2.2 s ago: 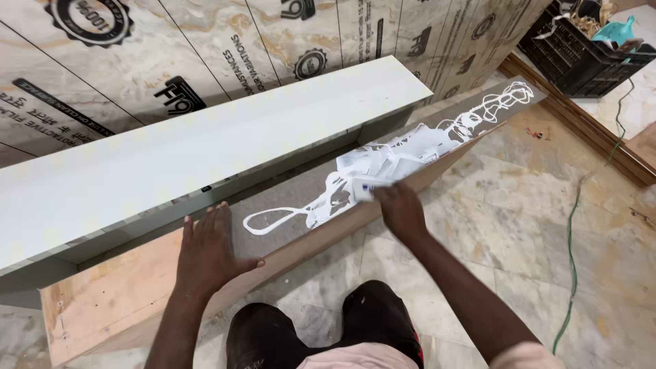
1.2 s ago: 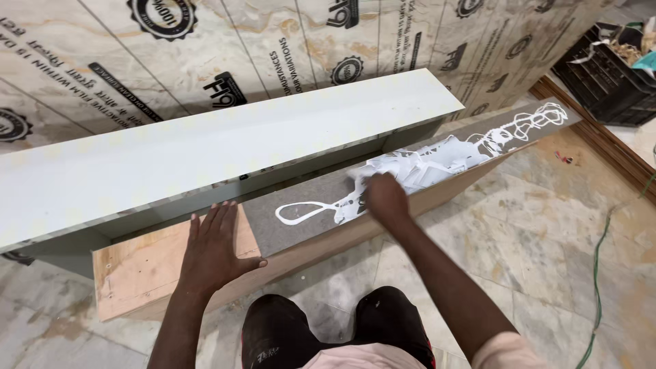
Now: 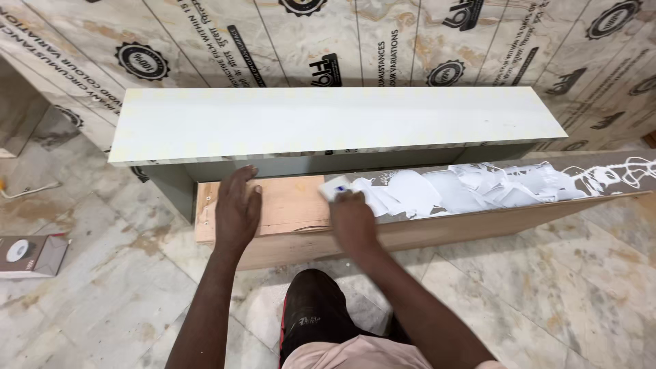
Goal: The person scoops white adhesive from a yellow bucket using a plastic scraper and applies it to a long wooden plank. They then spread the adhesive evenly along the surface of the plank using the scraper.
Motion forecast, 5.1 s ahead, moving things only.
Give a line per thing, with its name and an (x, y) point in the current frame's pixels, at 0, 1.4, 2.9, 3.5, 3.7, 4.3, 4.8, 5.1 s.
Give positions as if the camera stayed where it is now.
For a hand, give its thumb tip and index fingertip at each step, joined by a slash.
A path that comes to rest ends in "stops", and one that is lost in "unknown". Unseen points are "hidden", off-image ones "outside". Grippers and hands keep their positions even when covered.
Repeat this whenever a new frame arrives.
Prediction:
white plastic scraper with blue logo: (337, 190) (287, 159) (295, 160) (281, 199) (229, 222) (432, 165) (424, 157) (337, 156)
left hand: (256, 188)/(253, 172) (213, 187)/(225, 176) (182, 180)/(199, 171) (173, 220)/(177, 209) (166, 228)/(167, 217) (320, 248)/(304, 207) (345, 230)/(328, 168) (331, 225)/(312, 165)
right hand: (342, 206)/(343, 201) (297, 175)/(298, 172) (301, 186)/(304, 180) (292, 201)/(294, 199) (256, 231)/(262, 227) (428, 176)/(430, 179) (413, 167)/(414, 172) (342, 174)/(341, 176)

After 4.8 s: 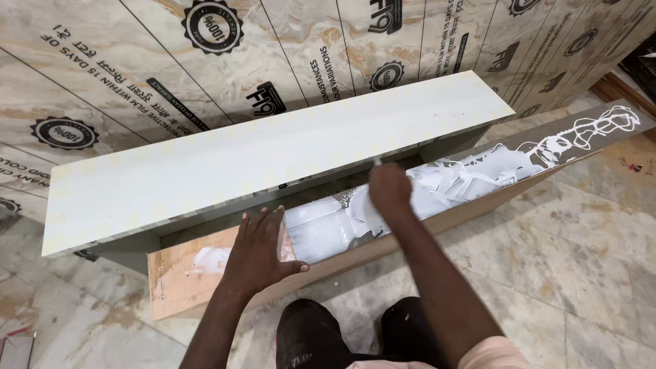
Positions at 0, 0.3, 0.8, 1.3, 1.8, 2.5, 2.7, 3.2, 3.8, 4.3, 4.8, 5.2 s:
white plastic scraper with blue logo: (378, 164) (289, 185) (274, 201) (294, 222) (340, 261) (411, 205) (384, 256) (401, 220) (424, 165) (406, 163) (382, 167) (277, 218)
left hand: (310, 272)/(278, 207) (294, 270)/(259, 209) (281, 299)/(245, 238) (292, 312)/(269, 271) (335, 352)/(326, 338) (346, 357)/(339, 347) (346, 355)/(340, 344) (357, 352)/(348, 343) (364, 343)/(358, 340) (369, 339)/(364, 338) (366, 348)/(359, 344) (362, 358)/(354, 350)
right hand: (369, 176)/(372, 181) (298, 202)/(299, 205) (295, 217)/(298, 214) (318, 237)/(318, 227) (356, 277)/(342, 259) (410, 227)/(407, 220) (405, 268)/(395, 252) (426, 232)/(415, 219) (423, 184)/(424, 186) (405, 176)/(406, 178) (390, 186)/(390, 189) (299, 231)/(300, 230)

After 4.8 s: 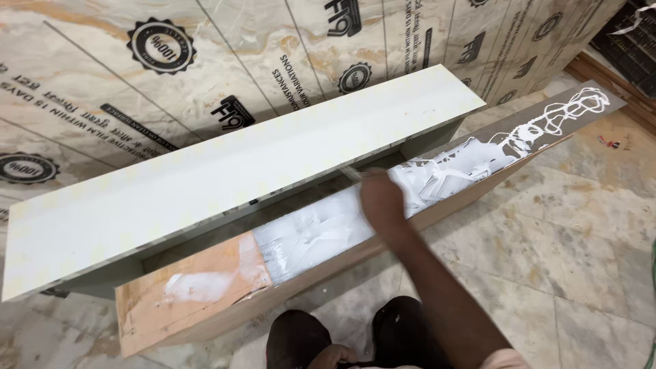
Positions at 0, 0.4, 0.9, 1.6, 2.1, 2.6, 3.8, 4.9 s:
white plastic scraper with blue logo: (353, 174) (248, 241) (426, 171) (467, 151) (430, 180) (427, 165) (408, 154) (419, 147)
left hand: (359, 360)/(352, 356) outside/(345, 366) (360, 363)/(354, 344) (423, 334)/(414, 315) (461, 300)/(448, 286) (475, 291)/(457, 275) (403, 213)/(359, 160) (426, 207)/(390, 151)
right hand: (363, 193)/(364, 195) (273, 251)/(275, 249) (434, 172)/(435, 163) (469, 153)/(470, 146) (451, 169)/(437, 167) (444, 161)/(429, 162) (415, 149)/(408, 138) (428, 139)/(430, 135)

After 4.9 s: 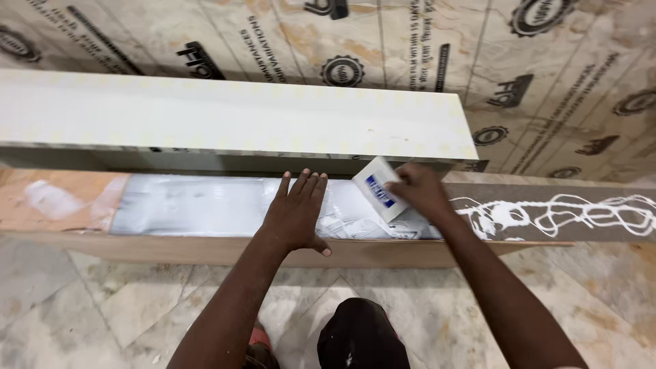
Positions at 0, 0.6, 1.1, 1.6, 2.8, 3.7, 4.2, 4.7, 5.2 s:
white plastic scraper with blue logo: (380, 190) (444, 193) (528, 188) (494, 194) (544, 240) (609, 240) (608, 250) (615, 257) (612, 204)
left hand: (327, 260)/(320, 177) (342, 262)/(336, 178) (342, 260)/(331, 177) (348, 262)/(336, 180) (360, 265)/(354, 184) (391, 284)/(397, 206) (474, 255)/(492, 182) (465, 248)/(491, 184) (489, 278)/(479, 238)
right hand: (393, 186)/(402, 182) (457, 191)/(464, 184) (525, 187)/(534, 184) (497, 190)/(506, 181) (551, 246)/(553, 265) (623, 255)/(617, 253) (624, 271)/(614, 267) (631, 274)/(623, 271) (618, 217)/(612, 215)

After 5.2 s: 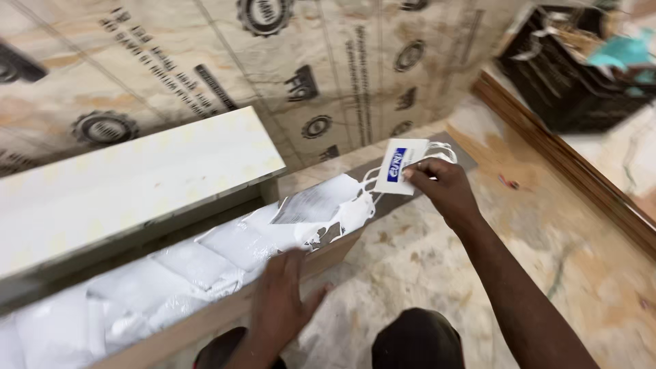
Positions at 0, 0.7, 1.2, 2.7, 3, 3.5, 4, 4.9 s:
white plastic scraper with blue logo: (401, 166) (292, 216) (257, 209) (314, 169) (356, 153) (401, 155) (376, 156) (397, 178)
left hand: (327, 287)/(305, 251) (294, 258)/(304, 259) (293, 256)/(305, 259) (296, 257)/(309, 262) (294, 259)/(309, 263) (294, 260)/(308, 265) (292, 260)/(305, 265) (292, 258)/(301, 261)
right hand: (407, 176)/(405, 175) (300, 206)/(294, 194) (260, 198)/(263, 196) (323, 161)/(322, 156) (363, 148)/(365, 142) (408, 149)/(409, 143) (386, 149)/(386, 145) (400, 191)/(400, 182)

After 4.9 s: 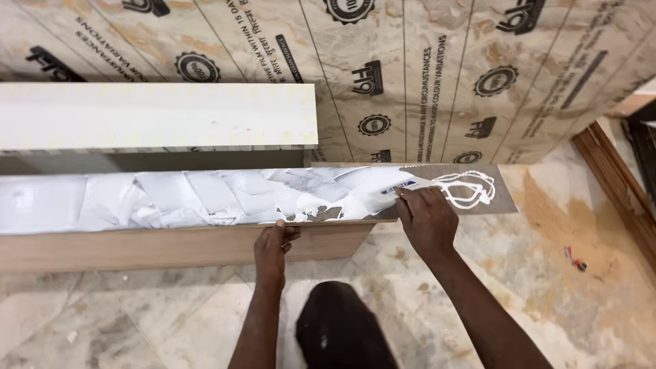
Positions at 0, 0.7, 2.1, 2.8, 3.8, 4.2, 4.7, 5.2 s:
white plastic scraper with blue logo: (400, 187) (395, 208) (303, 213) (238, 188) (121, 172) (129, 215) (131, 183) (368, 159)
left hand: (280, 220)/(289, 228) (282, 217)/(294, 225) (289, 245)/(296, 236) (291, 252)/(296, 242) (273, 252)/(284, 246) (277, 256)/(283, 247) (275, 259)/(282, 249) (338, 286)/(349, 276)
right hand: (398, 200)/(400, 191) (393, 222)/(396, 214) (310, 232)/(311, 225) (239, 199)/(248, 196) (132, 192)/(128, 185) (134, 227)/(126, 218) (134, 200)/(135, 197) (375, 161)/(379, 144)

